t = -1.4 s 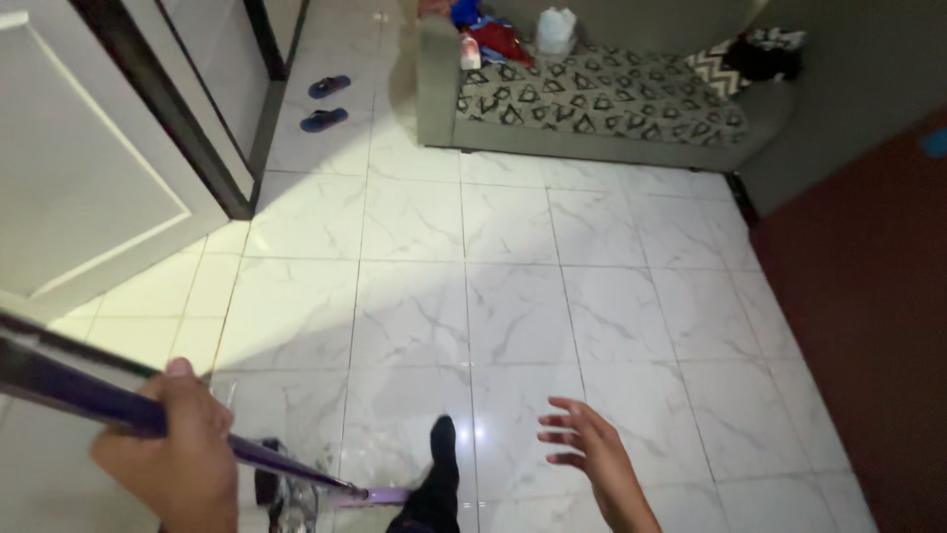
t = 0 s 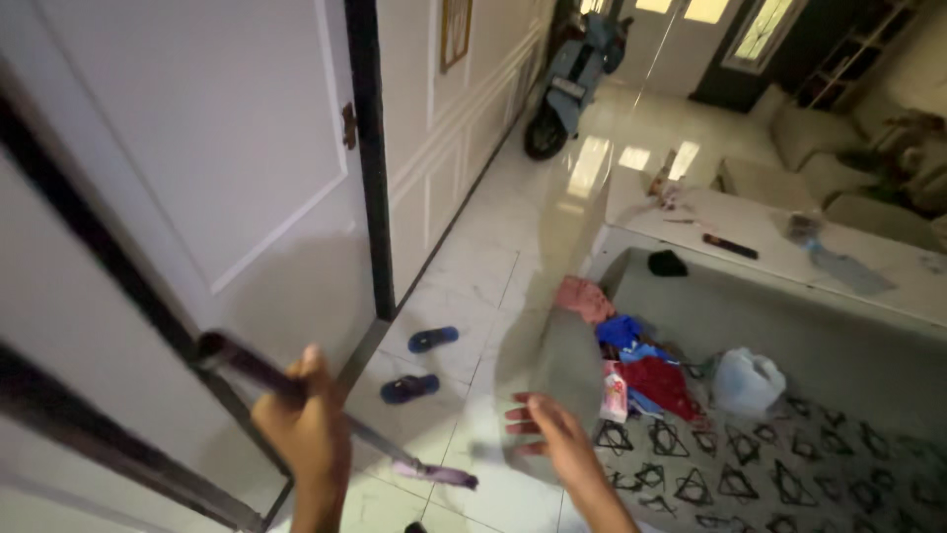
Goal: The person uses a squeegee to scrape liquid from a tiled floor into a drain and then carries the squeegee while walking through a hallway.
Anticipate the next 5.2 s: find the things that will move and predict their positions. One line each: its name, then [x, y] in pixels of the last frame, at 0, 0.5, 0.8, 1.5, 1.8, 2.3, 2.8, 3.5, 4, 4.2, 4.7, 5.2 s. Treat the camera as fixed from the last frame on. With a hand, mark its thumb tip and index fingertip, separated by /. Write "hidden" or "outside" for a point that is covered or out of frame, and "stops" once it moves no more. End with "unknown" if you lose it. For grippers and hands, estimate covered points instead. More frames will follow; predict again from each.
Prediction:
purple long-handled squeegee: [352, 425] [419, 282] [350, 273] [308, 323] [294, 351] [358, 418] outside outside outside hidden hidden hidden
left hand: [312, 352]/[329, 391] [415, 238]/[420, 262] [357, 252]/[369, 278] [264, 298]/[285, 322] [242, 333]/[267, 353] [340, 395]/[361, 413] [350, 532]/[380, 529] outside unknown
right hand: [535, 402]/[516, 401] [552, 269]/[536, 276] [481, 209]/[470, 213] [328, 104]/[329, 54] [305, 208]/[307, 166] [419, 431]/[415, 442] [376, 523]/[392, 523] outside outside unknown

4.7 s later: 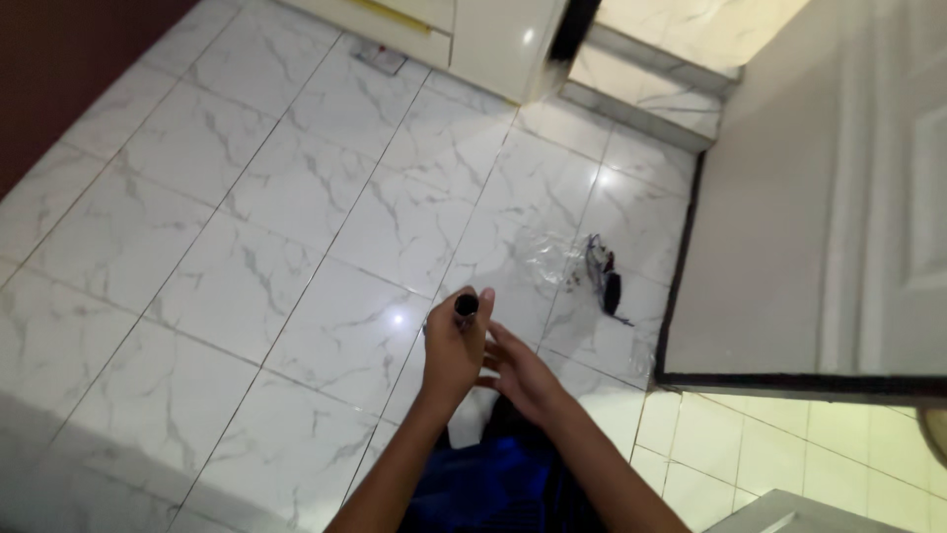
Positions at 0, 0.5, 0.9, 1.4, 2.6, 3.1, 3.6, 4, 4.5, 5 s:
purple long-handled squeegee: [466, 312] [428, 158] [413, 63] outside outside outside outside outside outside outside
left hand: [489, 292]/[470, 326] [441, 132]/[437, 163] [425, 44]/[413, 69] outside/[555, 7] outside outside outside outside outside outside
right hand: [499, 329]/[475, 321] [500, 171]/[473, 182] [485, 73]/[465, 93] [583, 85]/[565, 97] [655, 89]/[648, 97] [635, 151]/[628, 162] [625, 128]/[614, 133] [642, 119]/[634, 119] [637, 129]/[634, 127] [669, 108]/[659, 116]

